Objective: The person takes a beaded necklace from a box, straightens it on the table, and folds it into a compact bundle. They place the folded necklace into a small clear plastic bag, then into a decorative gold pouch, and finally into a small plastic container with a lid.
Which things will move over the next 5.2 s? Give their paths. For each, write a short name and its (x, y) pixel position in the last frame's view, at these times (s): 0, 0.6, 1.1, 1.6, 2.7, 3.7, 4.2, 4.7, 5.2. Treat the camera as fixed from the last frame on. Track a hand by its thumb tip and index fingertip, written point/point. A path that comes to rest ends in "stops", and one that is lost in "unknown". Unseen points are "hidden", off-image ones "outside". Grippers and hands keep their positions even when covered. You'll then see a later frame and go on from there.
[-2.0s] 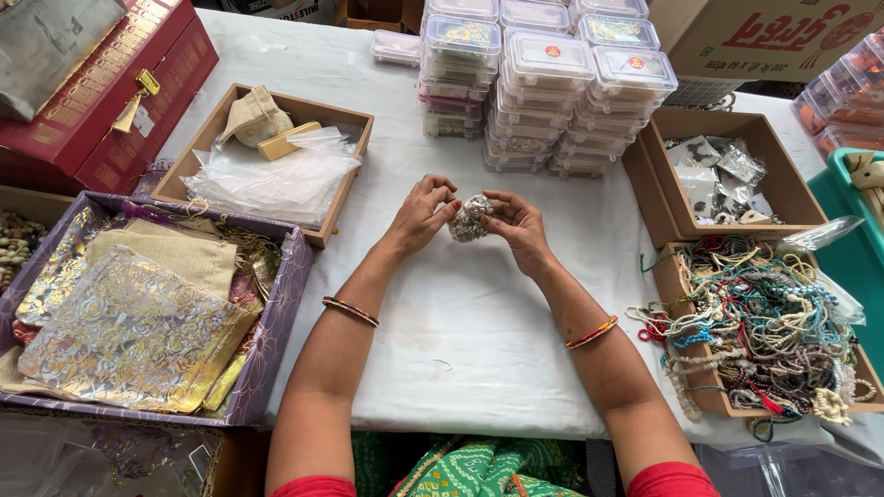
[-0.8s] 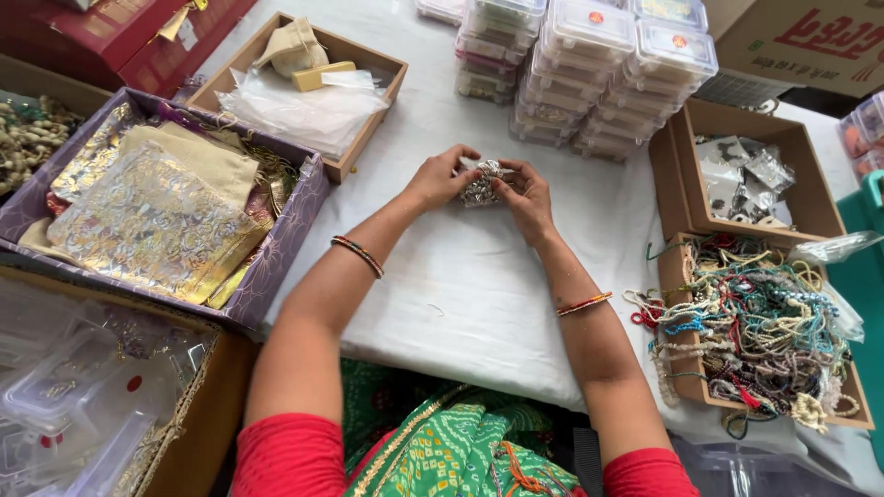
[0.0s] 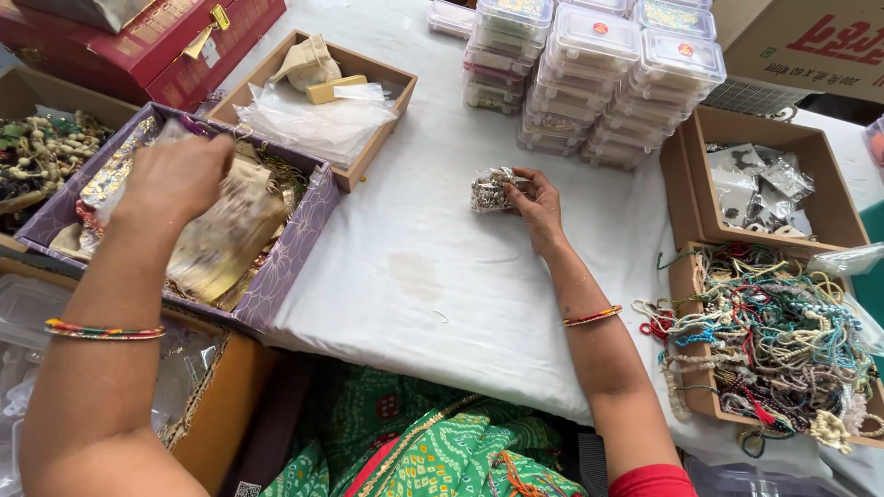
beaded necklace in small clear bag: (493, 191) (521, 169) (545, 151) (530, 167) hidden hidden hidden hidden hidden
gold patterned drawstring pouch: (221, 228) (480, 193) (466, 173) (464, 167) (459, 165) (465, 157) (459, 149) (477, 148) (485, 158)
left hand: (215, 166)/(222, 169) (471, 144)/(477, 134) (501, 183)/(494, 164) (493, 195)/(492, 193) (493, 175)/(488, 174) (506, 177)/(485, 140) (479, 165)/(472, 165) (485, 179)/(479, 165) (472, 177)/(471, 174)
right hand: (507, 185)/(511, 168) (515, 181)/(518, 165) (558, 160)/(576, 147) (539, 171)/(553, 156) (485, 212)/(483, 204) (470, 193)/(473, 157) (495, 181)/(499, 165) (496, 189)/(493, 189) (516, 169)/(522, 170)

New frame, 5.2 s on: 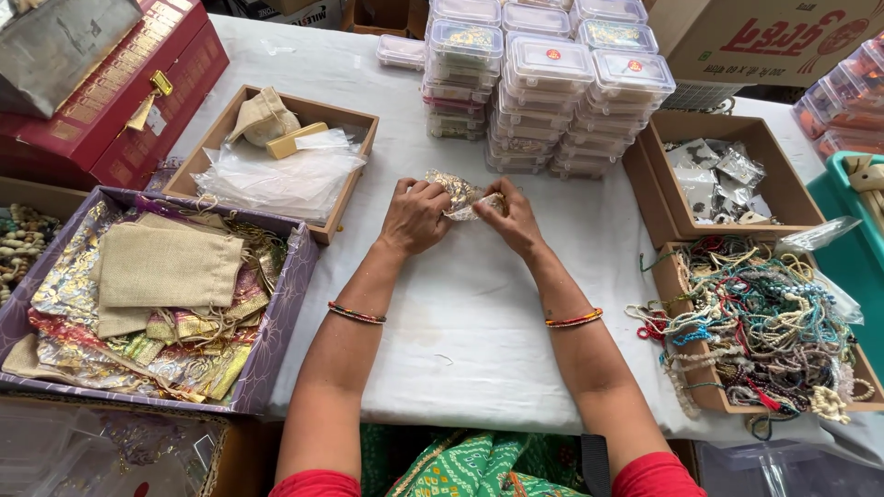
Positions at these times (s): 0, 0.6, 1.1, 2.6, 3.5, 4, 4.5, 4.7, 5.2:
gold patterned drawstring pouch: (456, 195) (463, 212) (471, 209) (495, 202) (501, 210) (498, 202) (502, 207) (499, 207) (508, 199)
left hand: (444, 212)/(443, 209) (440, 189)/(439, 177) (447, 196)/(443, 189) (468, 224)/(463, 204) (473, 228)/(463, 208) (465, 219)/(458, 209) (470, 213)/(469, 212) (484, 240)/(469, 217) (487, 225)/(468, 213)
right hand: (487, 199)/(493, 198) (474, 205)/(488, 214) (487, 200)/(497, 196) (490, 200)/(493, 190) (491, 198)/(493, 193) (494, 196)/(487, 188) (493, 195)/(494, 194) (488, 201)/(491, 197) (509, 192)/(514, 184)

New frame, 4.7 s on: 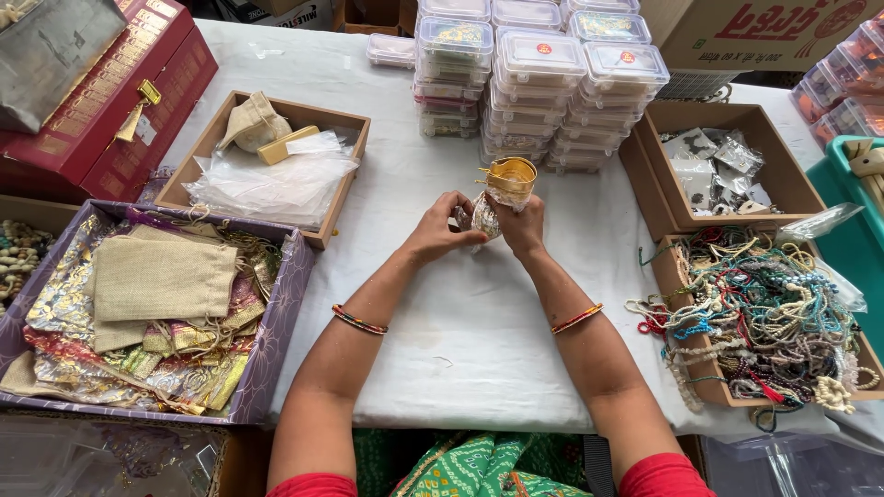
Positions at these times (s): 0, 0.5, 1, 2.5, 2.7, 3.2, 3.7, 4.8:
gold patterned drawstring pouch: (500, 202) (508, 192) (509, 190) (512, 189) (514, 189) (511, 190) (494, 198) (495, 220)
left hand: (485, 236)/(469, 213) (488, 221)/(468, 208) (469, 197)/(468, 197) (465, 199)/(468, 196) (479, 207)/(470, 200) (462, 195)/(466, 207) (460, 195)/(459, 199) (476, 244)/(493, 207)
right hand: (488, 195)/(491, 191) (510, 186)/(514, 177) (510, 179)/(517, 173) (519, 175)/(516, 177) (520, 175)/(518, 176) (518, 177)/(517, 175) (492, 188)/(496, 180) (497, 193)/(499, 184)

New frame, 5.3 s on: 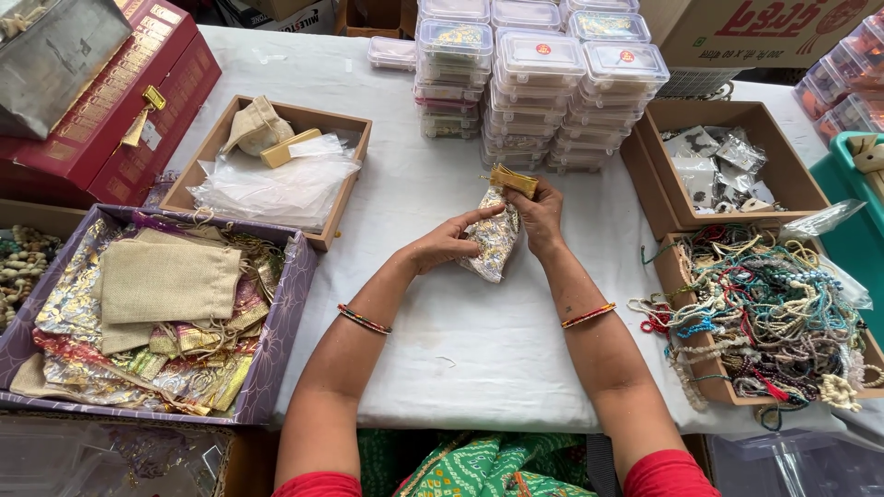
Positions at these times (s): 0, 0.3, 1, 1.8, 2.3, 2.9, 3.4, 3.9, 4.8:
gold patterned drawstring pouch: (495, 225) (492, 228) (482, 236) (481, 230) (459, 205) (463, 204) (465, 203) (475, 194) (461, 202)
left hand: (478, 252)/(500, 205) (477, 245)/(486, 213) (474, 239)/(477, 200) (474, 232)/(474, 200) (454, 218)/(443, 175) (446, 219)/(453, 199) (449, 211)/(450, 197) (470, 211)/(453, 174) (466, 221)/(461, 178)
right hand: (507, 189)/(512, 184) (501, 195)/(505, 189) (491, 201)/(484, 202) (487, 204)/(486, 186) (472, 215)/(462, 213) (470, 225)/(460, 226) (460, 233)/(458, 222) (495, 202)/(500, 192) (477, 215)/(485, 210)

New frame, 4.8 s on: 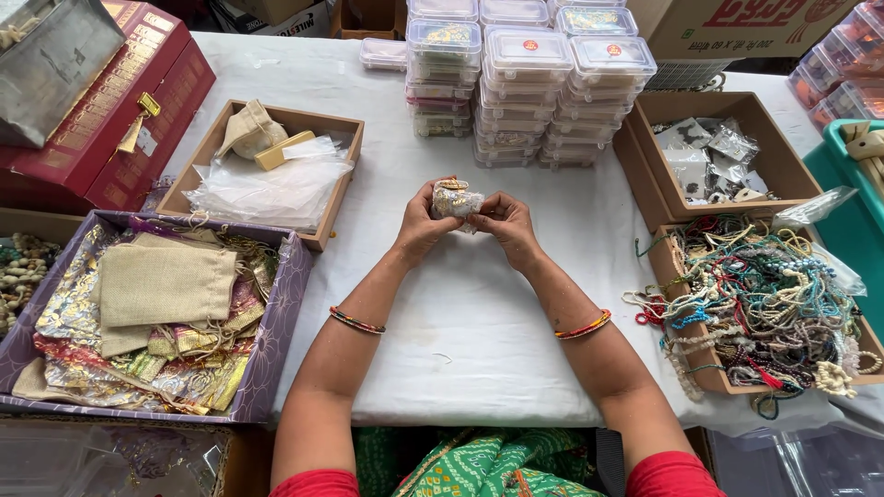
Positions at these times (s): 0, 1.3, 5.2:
gold patterned drawstring pouch: (456, 203) (470, 210) (471, 220)
left hand: (461, 221)/(456, 179) (471, 229)/(456, 181) outside
right hand: (473, 216)/(480, 210) (491, 195)/(491, 186) (477, 221)/(470, 212)

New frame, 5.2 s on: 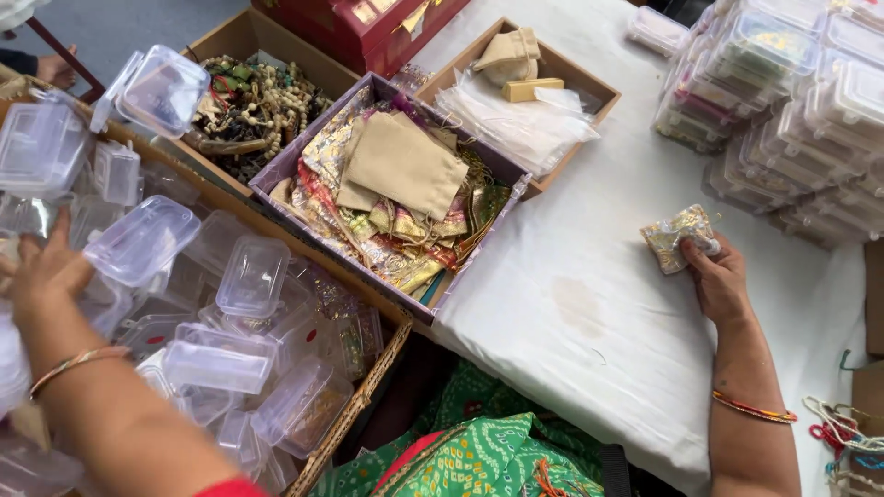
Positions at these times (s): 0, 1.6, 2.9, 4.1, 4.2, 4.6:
gold patterned drawstring pouch: (680, 239) (678, 233) (699, 225) (728, 226) (726, 227) (744, 226)
small clear plastic lidded container: hidden hidden (628, 222) (652, 225) (651, 222) (634, 222)
left hand: (107, 249)/(55, 214) (193, 281)/(121, 217) (641, 201)/(656, 159) (626, 244)/(645, 206) (623, 243)/(639, 209) (620, 181)/(610, 177)
right hand: (688, 242)/(682, 230) (687, 236)/(680, 227) (695, 229)/(697, 222) (730, 226)/(728, 223) (730, 226)/(728, 223) (737, 233)/(752, 226)

